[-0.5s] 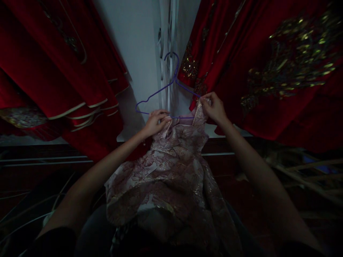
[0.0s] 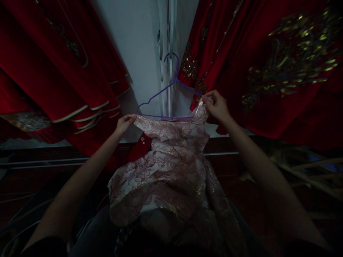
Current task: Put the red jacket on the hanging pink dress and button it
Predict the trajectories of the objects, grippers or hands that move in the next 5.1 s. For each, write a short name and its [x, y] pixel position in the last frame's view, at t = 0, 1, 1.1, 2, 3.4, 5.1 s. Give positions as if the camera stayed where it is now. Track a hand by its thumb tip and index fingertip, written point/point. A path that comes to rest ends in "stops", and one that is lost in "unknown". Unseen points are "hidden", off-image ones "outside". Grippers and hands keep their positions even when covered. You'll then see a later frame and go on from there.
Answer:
small red jacket: [140, 146] [140, 146] [140, 146] hidden hidden [140, 118]
left hand: [136, 116]/[136, 117] [137, 108]/[139, 109] [143, 122]/[142, 122] unknown
right hand: [203, 97]/[204, 97] [203, 98]/[202, 97] [202, 98]/[202, 97] [200, 99]/[200, 99] [206, 96]/[208, 99] [167, 106]/[170, 111]

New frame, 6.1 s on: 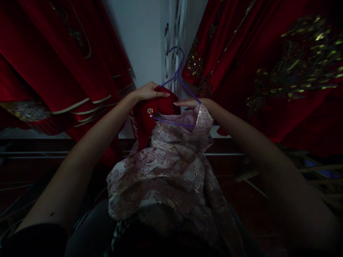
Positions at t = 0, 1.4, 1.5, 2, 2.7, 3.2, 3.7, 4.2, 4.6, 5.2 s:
pink brocade dress: [169, 170] [167, 172] [168, 173] [168, 176] [171, 181] stops
small red jacket: [154, 109] [174, 107] [173, 107] [175, 104] [177, 103] [176, 114] stops
left hand: [169, 96]/[166, 98] [158, 100]/[153, 101] [157, 100]/[152, 101] [151, 99]/[149, 98] [140, 116]/[136, 104] [167, 112]/[166, 111] [170, 122]/[172, 116] [173, 120]/[173, 118] [173, 123]/[176, 120] [178, 123]/[176, 122]
right hand: [173, 102]/[176, 106] [236, 99]/[231, 95] [223, 105]/[219, 101] [182, 125]/[184, 126] [188, 120]/[189, 121] [166, 128]/[165, 130] [179, 129]/[182, 121] [179, 124]/[179, 114] [181, 119]/[178, 115] [180, 122]/[180, 114]

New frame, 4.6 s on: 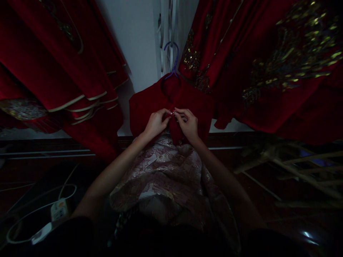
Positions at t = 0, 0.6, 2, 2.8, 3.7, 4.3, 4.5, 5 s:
small red jacket: [172, 109] [172, 109] [171, 114] stops
left hand: [170, 118]/[173, 115] [174, 117]/[173, 117] [172, 131]/[174, 129] [161, 132]/[152, 125] [155, 131]/[153, 125] [153, 128]/[152, 124] stops
right hand: [178, 113]/[175, 110] [177, 116]/[177, 108] [190, 128]/[190, 120] [172, 133]/[169, 128] [161, 130]/[158, 128] [159, 132]/[156, 126] stops

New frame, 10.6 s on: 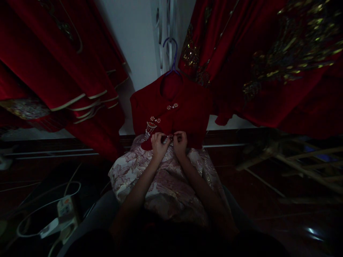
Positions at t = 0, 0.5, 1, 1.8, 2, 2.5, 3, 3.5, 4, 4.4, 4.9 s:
small red jacket: [170, 114] [171, 114] [171, 114] [171, 113] [172, 113] [173, 113] [173, 113] [173, 113] [171, 111] [169, 113] [167, 92]
left hand: [168, 138]/[166, 136] [169, 137]/[165, 135] [169, 136]/[166, 136] [154, 124]/[156, 123] [155, 120]/[156, 119] [156, 119]/[158, 119] [168, 112]/[169, 109] [174, 107]/[174, 105] [171, 108]/[174, 107] [158, 103]/[153, 90] [130, 92]/[128, 90]
right hand: [176, 136]/[175, 135] [174, 135]/[173, 133] [174, 134]/[173, 134] [167, 136]/[169, 140] [167, 136]/[170, 141] [168, 136]/[170, 141] [168, 136]/[170, 140] [168, 136]/[171, 140] [170, 98]/[172, 94] [168, 94]/[183, 90] [201, 91]/[200, 91]

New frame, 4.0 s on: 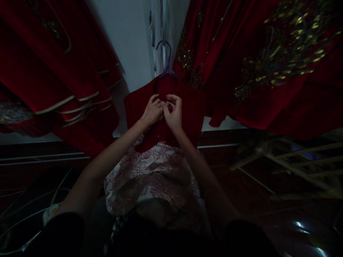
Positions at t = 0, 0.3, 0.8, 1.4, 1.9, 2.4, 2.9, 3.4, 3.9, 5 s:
pink brocade dress: [160, 173] [160, 173] [160, 173] [160, 166] [163, 165] [161, 163] [162, 165] [163, 167] [162, 168] [164, 163]
small red jacket: [165, 116] [162, 117] [161, 95] [127, 140] [135, 136] stops
left hand: [166, 111]/[168, 110] [152, 106]/[147, 93] [123, 94]/[122, 92] [127, 121]/[127, 115] [130, 101]/[130, 106] [148, 110]/[148, 111] [161, 120]/[163, 118] [157, 121]/[156, 121] [158, 121]/[158, 121] [129, 110]/[128, 113]
right hand: [164, 101]/[166, 97] [163, 96]/[177, 93] [195, 94]/[194, 93] [200, 92]/[202, 95] [202, 92]/[201, 93] [194, 114]/[195, 116] [203, 107]/[203, 109] [213, 104]/[213, 106] [211, 99]/[210, 101] [203, 85]/[202, 87]

